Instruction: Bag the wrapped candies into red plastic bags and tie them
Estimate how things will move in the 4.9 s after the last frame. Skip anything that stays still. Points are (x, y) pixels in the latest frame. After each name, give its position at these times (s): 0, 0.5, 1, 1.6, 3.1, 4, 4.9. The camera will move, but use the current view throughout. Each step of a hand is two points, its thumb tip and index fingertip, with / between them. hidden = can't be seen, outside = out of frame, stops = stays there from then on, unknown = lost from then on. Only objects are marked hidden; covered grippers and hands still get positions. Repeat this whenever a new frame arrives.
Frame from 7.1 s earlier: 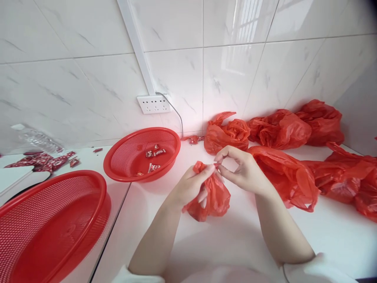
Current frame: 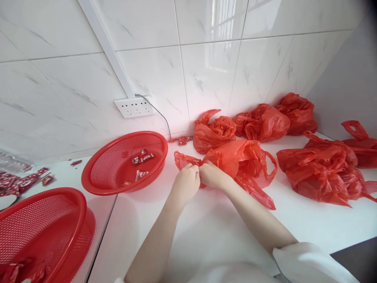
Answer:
red plastic bag: (191, 165) (191, 174) (197, 177) (194, 181) (196, 183) (200, 192) (200, 192)
red perforated plastic basket: (125, 163) (125, 163) (125, 163) (125, 163) (141, 159) (144, 129) (130, 133)
red wrapped candy: hidden hidden hidden hidden hidden (177, 169) (199, 170)
left hand: (195, 174)/(199, 179) (181, 177)/(181, 175) (186, 183)/(189, 181) (176, 190)/(181, 182) (139, 181)/(143, 191) (161, 183)/(154, 171) (159, 183)/(146, 174)
right hand: (201, 175)/(199, 178) (207, 178)/(207, 172) (202, 173)/(203, 177) (207, 175)/(200, 172) (210, 179)/(209, 175) (193, 180)/(189, 183) (203, 171)/(204, 171)

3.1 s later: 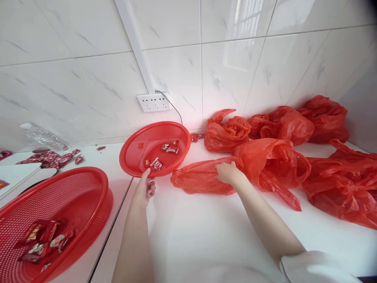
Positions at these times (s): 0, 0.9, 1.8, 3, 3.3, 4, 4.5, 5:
red perforated plastic basket: (156, 149) (161, 122) (149, 124) (154, 124) (143, 124) (185, 126) (173, 129) (161, 125)
red wrapped candy: hidden (187, 161) (208, 165) hidden hidden hidden hidden hidden
red wrapped candies: hidden hidden (172, 157) (208, 161) (211, 168) hidden hidden hidden
red wrapped candy: hidden hidden hidden (176, 154) (176, 154) (189, 163) (193, 175) (207, 157)
left hand: (151, 169)/(155, 179) (172, 173)/(166, 162) (170, 173)/(158, 164) (173, 174)/(166, 166) (170, 174)/(160, 165) (185, 179)/(181, 169) (181, 176)/(178, 166) (175, 175)/(166, 164)
right hand: (217, 177)/(217, 173) (201, 174)/(197, 176) (212, 167)/(213, 168) (212, 161)/(212, 162) (216, 168)/(217, 169) (192, 179)/(188, 164) (194, 176)/(187, 174) (206, 160)/(211, 164)

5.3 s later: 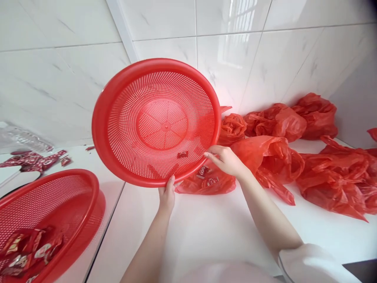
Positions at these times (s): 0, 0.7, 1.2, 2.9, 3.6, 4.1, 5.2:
red perforated plastic basket: (157, 123) (165, 123) (159, 123) (3, 260) (10, 250) (32, 216) (32, 216)
red perforated plastic basket: (45, 226) (45, 226) (45, 226) (149, 150) (145, 153) stops
red wrapped candy: (183, 155) (203, 158) hidden hidden hidden hidden hidden
left hand: (172, 174)/(165, 164) (172, 174)/(167, 166) (162, 174)/(160, 166) (154, 171)/(158, 168) (144, 177)/(158, 175) (164, 174)/(171, 178) (175, 177)/(176, 173)
right hand: (207, 154)/(209, 160) (205, 165)/(202, 159) (207, 151)/(201, 150) (131, 222)/(127, 231) (79, 235)/(79, 250) (114, 228)/(106, 222) (232, 163)/(242, 171)

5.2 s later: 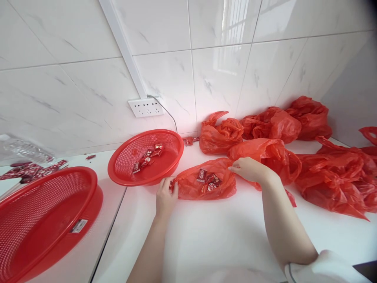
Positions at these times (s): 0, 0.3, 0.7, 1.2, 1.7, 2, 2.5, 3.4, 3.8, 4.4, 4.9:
red plastic bag: (206, 180) (206, 180) (206, 180) (206, 181) (205, 179) (201, 182) (203, 192) (199, 184) (196, 186) (199, 184) (208, 180)
left hand: (176, 183)/(176, 179) (177, 183)/(177, 182) (177, 183)/(178, 183) (178, 183)/(177, 179) (174, 181)/(175, 185) (161, 177)/(165, 173) (209, 169)/(207, 164) (189, 154)/(202, 154) (189, 155)/(199, 155) (190, 165)/(193, 174) (179, 163)/(188, 158)
right hand: (231, 167)/(241, 175) (233, 166)/(243, 174) (233, 167)/(241, 174) (231, 169)/(243, 174) (231, 160)/(229, 160) (237, 145)/(235, 139) (202, 167)/(190, 165) (213, 150)/(212, 151) (217, 177)/(213, 179) (202, 174)/(195, 154) (223, 143)/(226, 159)

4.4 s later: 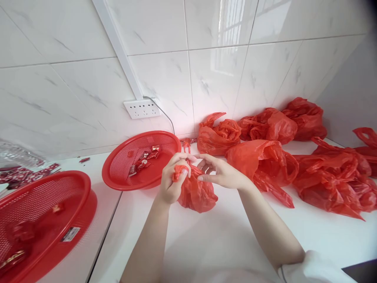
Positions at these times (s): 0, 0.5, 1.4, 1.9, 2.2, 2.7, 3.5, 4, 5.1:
large open red plastic bag: (262, 164) (262, 164) (262, 164) (262, 164) (262, 164) (262, 164) (258, 166) (254, 169) (254, 169)
red plastic bag: (197, 191) (207, 187) (212, 188) (228, 208) (331, 186) outside outside stops
red plastic bag: hidden hidden hidden hidden hidden hidden hidden (225, 183) (182, 146)
left hand: (188, 169)/(190, 178) (176, 166)/(185, 162) (172, 177)/(179, 168) (175, 173)/(176, 165) (185, 174)/(185, 167) (187, 173)/(187, 168) (202, 182)/(205, 168) (211, 178)/(210, 162) (172, 151)/(179, 143)
right hand: (200, 177)/(193, 157) (221, 146)/(224, 162) (220, 157)/(223, 160) (231, 196)/(220, 199) (359, 193)/(335, 182) outside unknown

